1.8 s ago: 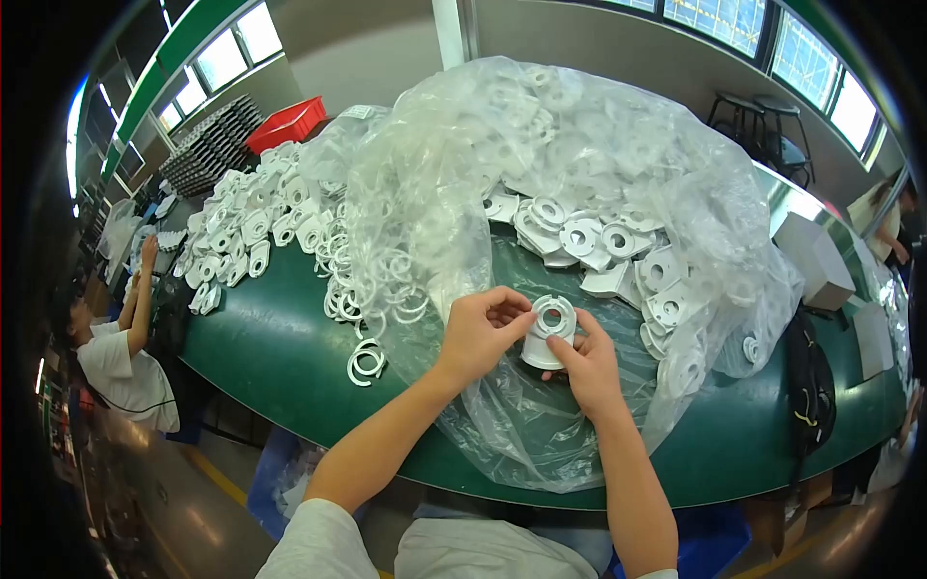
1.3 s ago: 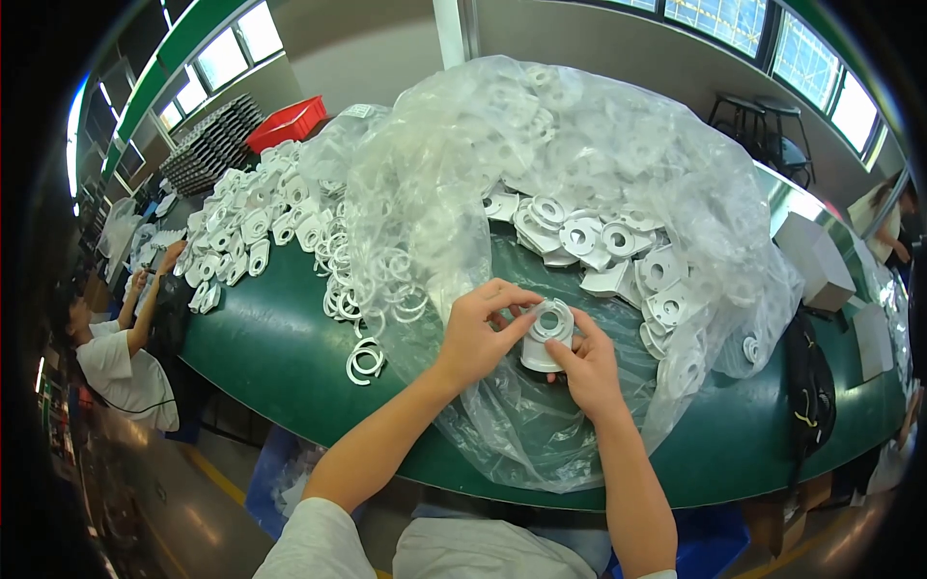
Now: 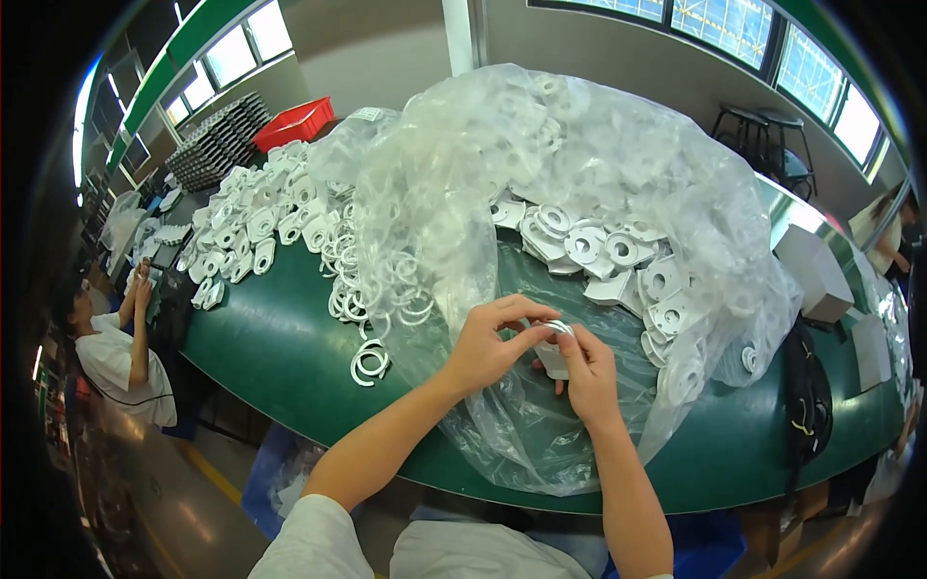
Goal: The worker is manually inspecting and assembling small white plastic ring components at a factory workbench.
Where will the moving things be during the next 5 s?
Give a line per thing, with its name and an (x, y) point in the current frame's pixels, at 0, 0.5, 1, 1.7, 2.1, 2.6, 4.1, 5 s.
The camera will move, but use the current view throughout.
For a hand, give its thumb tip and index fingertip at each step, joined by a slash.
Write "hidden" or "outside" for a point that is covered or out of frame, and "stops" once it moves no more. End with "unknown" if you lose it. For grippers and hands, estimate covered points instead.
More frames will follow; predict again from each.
white plastic housing with round hole: (553, 352) (548, 367) (558, 353) (322, 309) hidden hidden hidden hidden
white plastic housing with round hole: hidden hidden hidden hidden hidden (541, 257) (527, 322) (544, 342)
white plastic split ring: (556, 329) (547, 350) (556, 335) hidden hidden hidden hidden hidden
round white plastic insert: hidden hidden hidden hidden hidden hidden (717, 345) (539, 324)
left hand: (544, 330)/(552, 312) (544, 336)/(547, 330) (536, 332)/(548, 313) (308, 305)/(315, 303) (291, 232)/(291, 215) (535, 280)/(534, 272) (713, 359)/(722, 339) (538, 342)/(547, 308)
right hand: (566, 334)/(546, 337) (564, 335)/(549, 359) (570, 344)/(551, 332) (577, 330)/(551, 341) (558, 332)/(539, 344) (565, 329)/(547, 334) (533, 323)/(529, 306) (549, 350)/(545, 321)

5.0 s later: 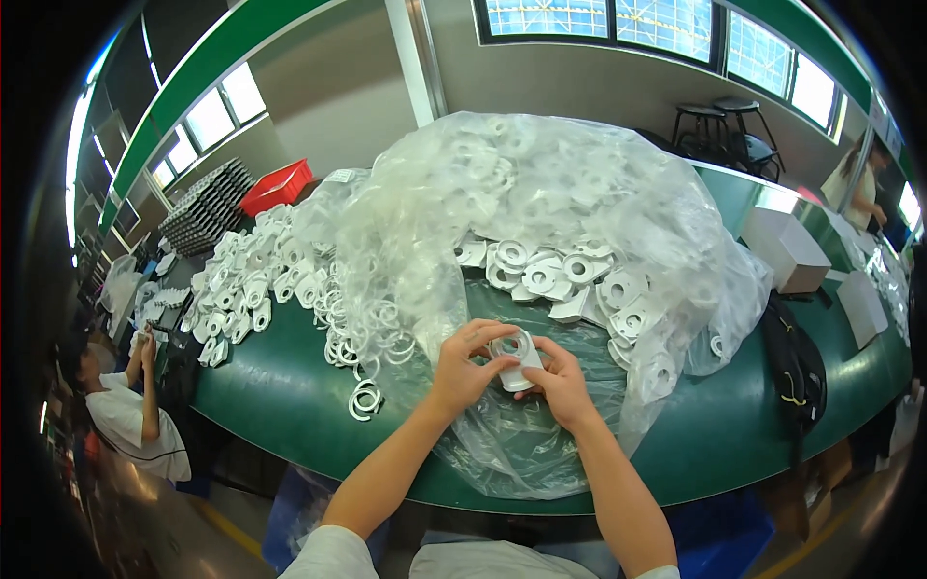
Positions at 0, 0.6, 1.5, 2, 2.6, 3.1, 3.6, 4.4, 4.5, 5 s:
white plastic split ring: hidden hidden hidden hidden (425, 256) (499, 313) (518, 333) (520, 333) (520, 336) (528, 335)
left hand: (511, 362)/(514, 330) (499, 364)/(518, 342) (365, 398)/(364, 393) (370, 343)/(371, 337) (418, 268)/(426, 243) (490, 332)/(493, 319) (512, 361)/(523, 349) (514, 361)/(520, 350) (513, 362)/(519, 351) (515, 371)/(530, 354)

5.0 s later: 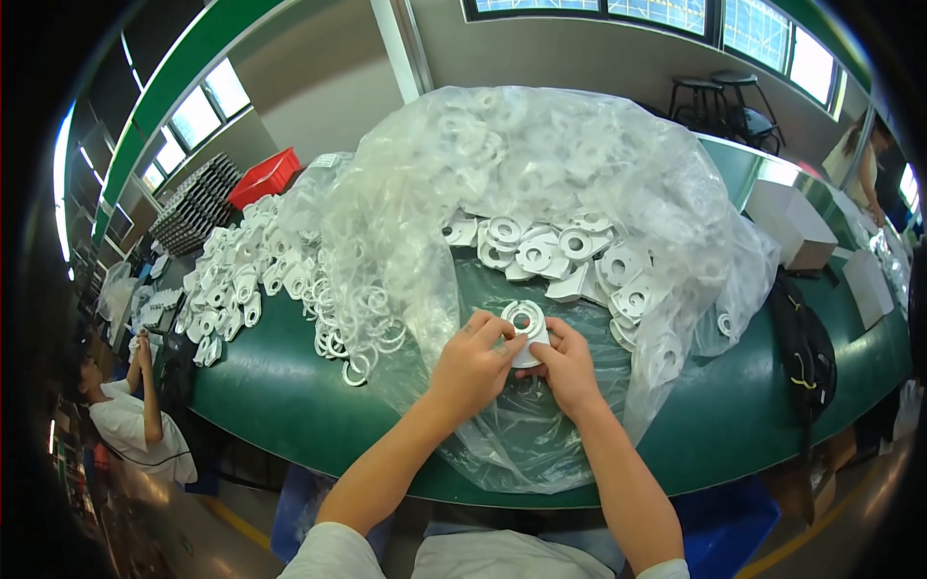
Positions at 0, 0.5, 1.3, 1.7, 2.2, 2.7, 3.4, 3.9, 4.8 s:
white plastic housing with round hole: (524, 334) (530, 332) (530, 338) (528, 342) (531, 346) (517, 370) (519, 352) (324, 351) hidden
white plastic split ring: (523, 318) (529, 317) (529, 321) (527, 323) (530, 326) (517, 348) hidden hidden hidden
left hand: (511, 358)/(526, 339) (510, 365)/(524, 340) (505, 326)/(508, 316) (504, 326)/(507, 325) (511, 331)/(517, 320) (504, 339)/(510, 328) (502, 337)/(511, 317) (297, 339)/(301, 332) (487, 261)/(485, 244)
right hand: (530, 344)/(524, 323) (533, 341)/(529, 325) (543, 328)/(534, 321) (541, 329)/(532, 323) (548, 326)/(527, 333) (527, 337)/(519, 356) (524, 343)/(519, 346) (529, 342)/(518, 344) (507, 346)/(501, 352)

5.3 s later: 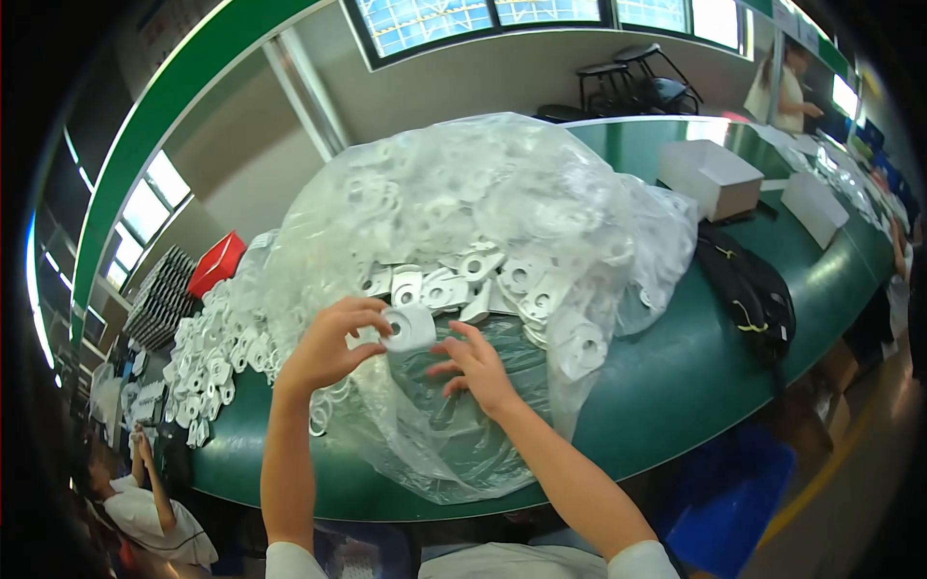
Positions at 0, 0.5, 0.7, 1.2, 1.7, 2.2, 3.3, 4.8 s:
white plastic housing with round hole: (408, 329) (437, 351) (433, 346) (441, 352) (442, 365) (450, 366) (457, 362) (438, 389)
white plastic split ring: hidden hidden hidden hidden (310, 429) (311, 426) (381, 350) (411, 380)
round white plastic insert: hidden hidden hidden (427, 341) (434, 353) (443, 354) (450, 350) hidden
left hand: (375, 349)/(383, 324) (631, 320)/(637, 308) (632, 313)/(633, 303) (424, 367)/(426, 347) (438, 398)/(437, 356) (331, 433)/(324, 424) (376, 335)/(379, 339) (427, 366)/(422, 359)
right hand: (446, 340)/(446, 327) (443, 357)/(456, 344) (440, 352)/(441, 332) (450, 357)/(448, 342) (456, 362)/(456, 351) (456, 353)/(457, 352) (460, 353)/(461, 353) (452, 393)/(436, 373)

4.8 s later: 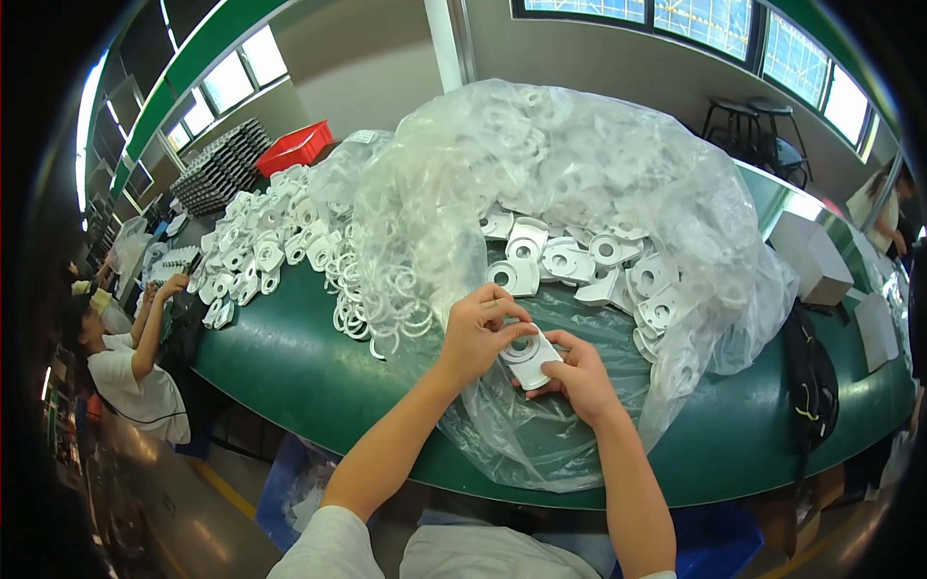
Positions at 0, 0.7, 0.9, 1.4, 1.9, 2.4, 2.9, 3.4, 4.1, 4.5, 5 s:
white plastic housing with round hole: (530, 358) (530, 357) (534, 356) (540, 346) (554, 340) (544, 340) (559, 336) (554, 337) (550, 345) stops
white plastic split ring: (519, 342) (521, 341) (525, 340) (531, 334) (547, 325) (538, 326) (553, 321) (549, 321) (551, 326) stops
left hand: (528, 330)/(527, 321) (527, 323)/(522, 319) (530, 324)/(523, 319) (508, 299)/(508, 303) (524, 312)/(525, 308) (528, 318)/(526, 310) (525, 314)/(526, 307) (530, 317)/(536, 319) (531, 320)/(537, 324) (533, 323)/(538, 329) (533, 321)/(541, 318)
right hand: (544, 367)/(530, 340) (543, 364)/(527, 339) (540, 359)/(529, 339) (543, 350)/(541, 336) (556, 342)/(557, 328) (555, 342)/(551, 326) (556, 342)/(561, 325) (550, 343)/(556, 326) (561, 329)/(546, 333) stops

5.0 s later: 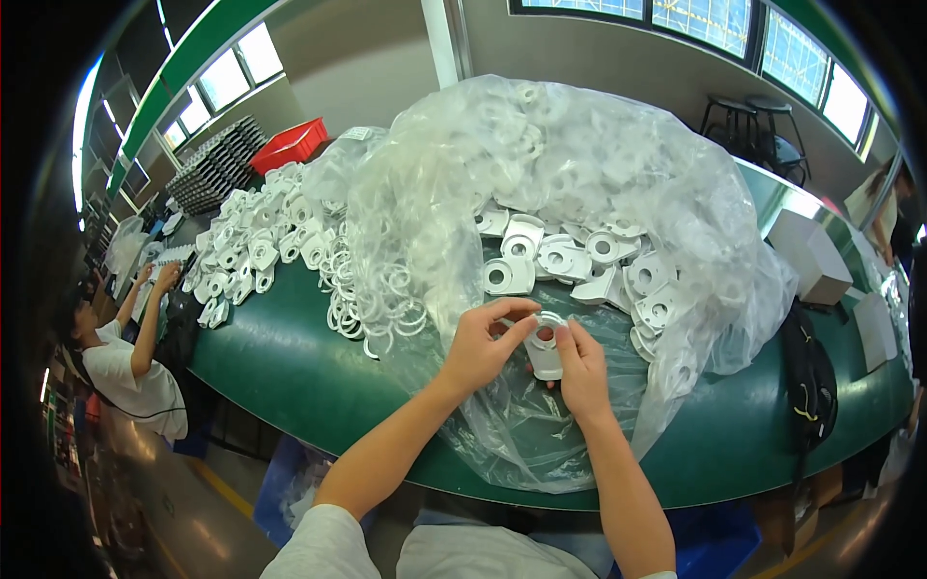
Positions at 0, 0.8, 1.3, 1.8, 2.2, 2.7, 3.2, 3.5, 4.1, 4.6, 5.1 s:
white plastic housing with round hole: (546, 347) (532, 368) (540, 347) (546, 341) (539, 331) (269, 316) hidden hidden hidden hidden hidden
white plastic housing with round hole: (507, 275) (507, 275) (507, 275) (507, 275) (507, 275) (507, 275) (527, 305) (540, 326) (515, 327) (528, 334) (510, 330)
white plastic split ring: (546, 329) (530, 352) hidden hidden hidden hidden hidden hidden hidden hidden hidden
left hand: (527, 320)/(535, 317) (527, 333)/(530, 329) (529, 328)/(537, 315) (533, 352)/(543, 308) (525, 337)/(529, 295) (257, 330)/(244, 320) (495, 295)/(494, 286) (529, 330)/(553, 317) (762, 324)/(769, 295) (736, 303)/(729, 288) (722, 349)/(717, 332)
right hand: (561, 326)/(540, 336) (547, 335)/(538, 354) (557, 332)/(544, 335) (550, 348)/(545, 327) (562, 334)/(548, 319) (559, 328)/(540, 336) (549, 327)/(537, 326) (537, 316)/(541, 295) (526, 324)/(523, 305) (539, 324)/(537, 306) (515, 330)/(514, 309)

